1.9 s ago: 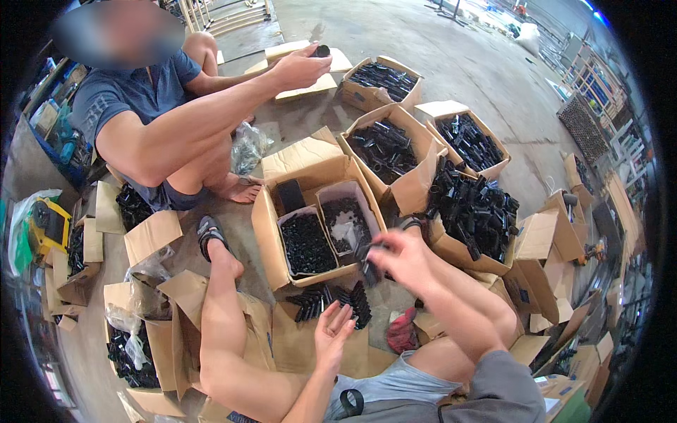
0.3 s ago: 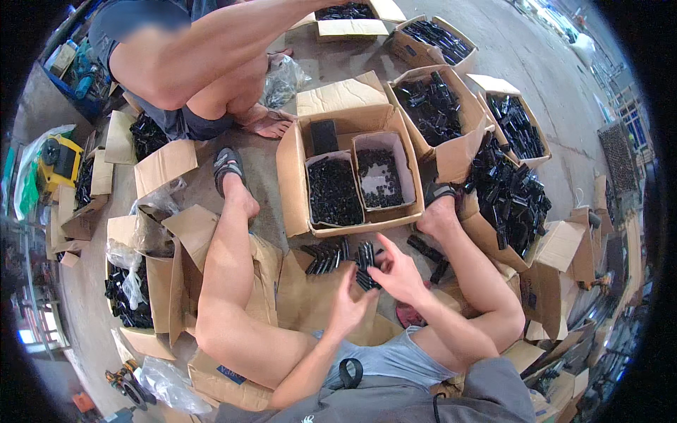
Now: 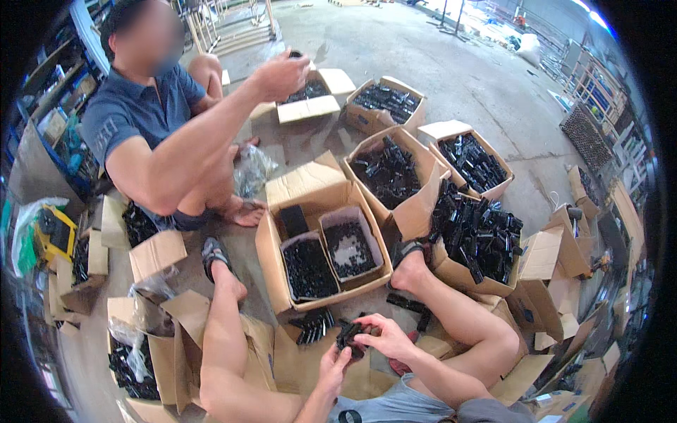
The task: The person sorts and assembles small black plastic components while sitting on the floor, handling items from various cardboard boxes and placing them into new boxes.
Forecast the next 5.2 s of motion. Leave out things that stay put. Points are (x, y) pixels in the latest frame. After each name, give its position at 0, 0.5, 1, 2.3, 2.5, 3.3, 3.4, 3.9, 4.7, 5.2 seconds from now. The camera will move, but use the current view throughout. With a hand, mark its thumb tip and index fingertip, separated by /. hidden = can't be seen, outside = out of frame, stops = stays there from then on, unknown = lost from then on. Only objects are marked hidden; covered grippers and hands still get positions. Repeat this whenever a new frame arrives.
black pipe joint clamp assembly: (352, 336) (346, 332) (337, 338) (301, 337) (298, 337) (300, 334) (302, 333) (313, 346) (311, 337) (327, 342)
left hand: (346, 349)/(348, 340) (327, 340)/(336, 333) (344, 353)/(341, 342) (306, 344)/(302, 338) (305, 344)/(302, 337) (310, 346)/(308, 333) (313, 347)/(309, 334) (327, 357)/(311, 341) (312, 343)/(316, 337) (327, 346)/(326, 342)
right hand: (350, 339)/(348, 324) (364, 328)/(371, 324) (355, 338)/(357, 332) (315, 284)/(313, 283) (312, 283)/(311, 282) (320, 333)/(319, 327) (321, 333)/(320, 328) (326, 351)/(326, 346) (344, 282)/(343, 279) (348, 247)/(345, 245)

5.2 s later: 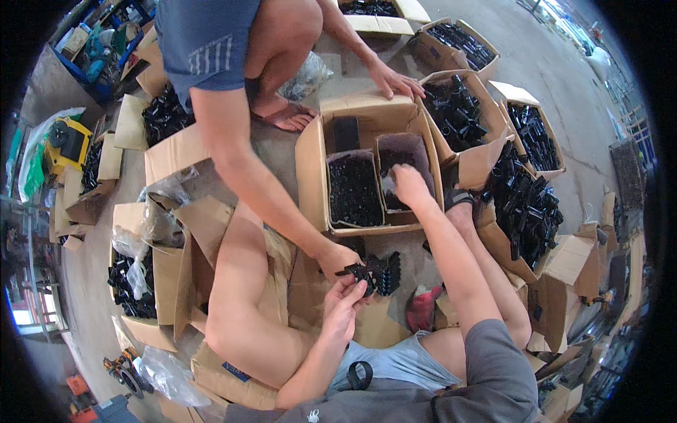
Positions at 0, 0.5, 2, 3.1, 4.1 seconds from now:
left hand: (360, 283)/(359, 277) (371, 288)/(363, 279) (370, 289)/(359, 279) (372, 290)/(361, 280) (366, 289)/(357, 279)
right hand: (401, 177)/(397, 174) (388, 279)/(385, 272) (380, 282)/(404, 255) (380, 284)/(403, 257) (377, 285)/(395, 260)

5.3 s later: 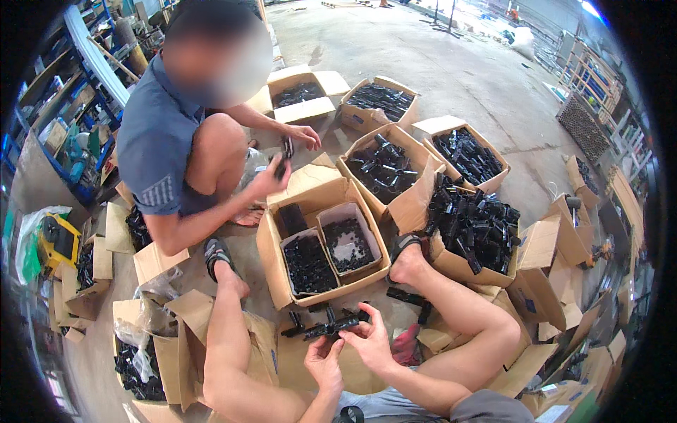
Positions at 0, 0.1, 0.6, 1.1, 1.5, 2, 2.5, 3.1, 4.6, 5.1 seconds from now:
black pipe joint clamp half: (404, 296) (404, 296) (404, 296) (404, 296) (404, 296) (404, 296) (404, 296) (404, 296) (393, 307) (344, 340)
left hand: (341, 341)/(328, 337) (340, 341)/(328, 337) (341, 341)/(329, 337) (342, 341)/(331, 336) (346, 341)/(334, 336) (344, 341)/(333, 336) (345, 342)/(333, 336) (341, 343)/(329, 337) (333, 340)/(331, 323) (342, 344)/(331, 328)
right hand: (343, 332)/(358, 307) (342, 333)/(358, 307) (345, 335)/(358, 305) (347, 336)/(363, 304) (347, 332)/(364, 304) (347, 334)/(362, 308) (348, 333)/(364, 307) (345, 335)/(360, 307) (405, 313)/(406, 306) (352, 351)/(344, 329)

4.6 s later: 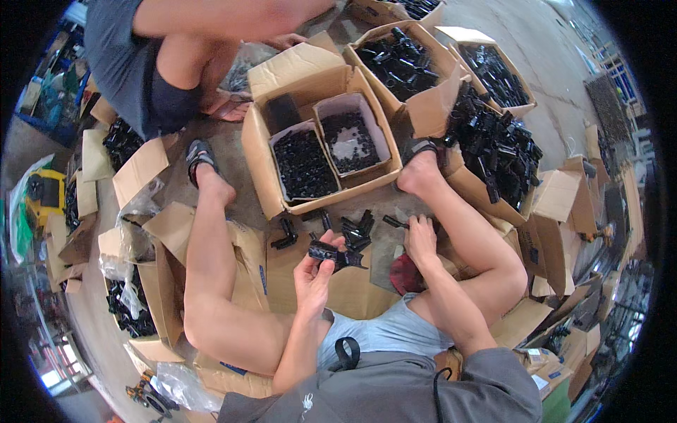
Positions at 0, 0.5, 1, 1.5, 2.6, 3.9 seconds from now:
black pipe joint clamp assembly: (331, 255) (333, 257) (336, 258) (324, 258) (295, 228) (373, 252)
black pipe joint clamp half: (398, 222) (343, 262) hidden hidden hidden hidden
left hand: (332, 260)/(329, 236) (341, 265)/(328, 243) (351, 272)/(335, 247) (331, 267)/(318, 244) (294, 235)/(285, 215) (384, 255)/(378, 229)
right hand: (409, 231)/(411, 222) (353, 275)/(345, 247) (357, 275)/(350, 252) (356, 254)/(349, 231) (321, 213)/(313, 205) (385, 257)/(392, 242)

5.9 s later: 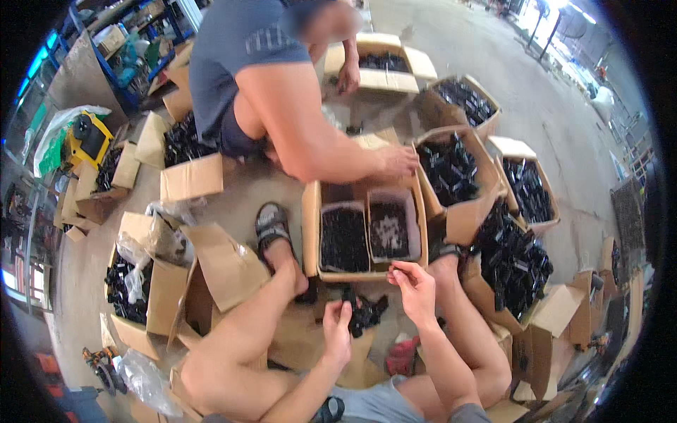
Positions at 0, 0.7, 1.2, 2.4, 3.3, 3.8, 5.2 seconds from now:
black pipe joint clamp assembly: (350, 307) (355, 299) (358, 299) (354, 303) (354, 303) (373, 310) (377, 297)
left hand: (347, 307)/(346, 308) (352, 305)/(345, 303) (353, 307)/(346, 303) (349, 303)/(342, 302) (351, 303)/(344, 302) (368, 321)/(376, 312) (376, 320)/(381, 313)
right hand: (392, 263)/(391, 257) (363, 311)/(366, 302) (363, 308)/(368, 298) (361, 309)/(365, 299) (359, 304)/(364, 296) (383, 305)/(379, 294) (383, 302)/(399, 297)

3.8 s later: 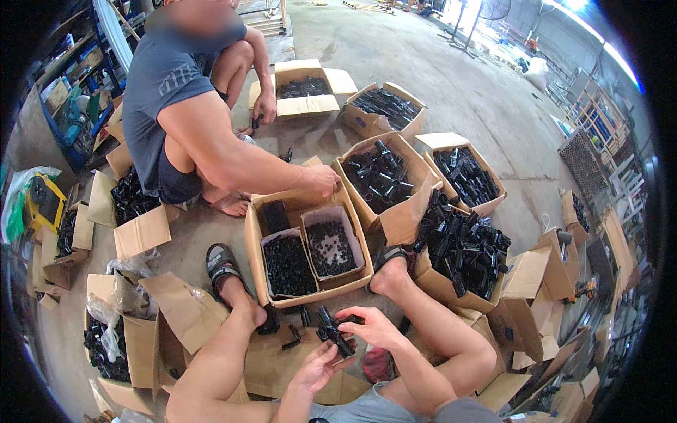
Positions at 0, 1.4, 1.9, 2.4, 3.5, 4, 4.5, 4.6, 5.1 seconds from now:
black pipe joint clamp assembly: (334, 333) (332, 320) (231, 298) (260, 300) (269, 312) (274, 317) (296, 308) (294, 305) (305, 309)
left hand: (333, 344)/(340, 334) (337, 342)/(342, 334) (217, 326)/(208, 298) (243, 317)/(242, 298) (262, 325)/(263, 310) (264, 327)/(268, 311) (285, 328)/(273, 315) (286, 321)/(280, 313) (301, 324)/(309, 317)
right hand: (341, 326)/(336, 316) (339, 324)/(353, 315) (303, 263)/(302, 258) (288, 269)/(283, 261) (277, 319)/(274, 314) (281, 324)/(281, 319) (344, 233)/(341, 234) (337, 236)/(335, 235) (325, 240)/(324, 239)

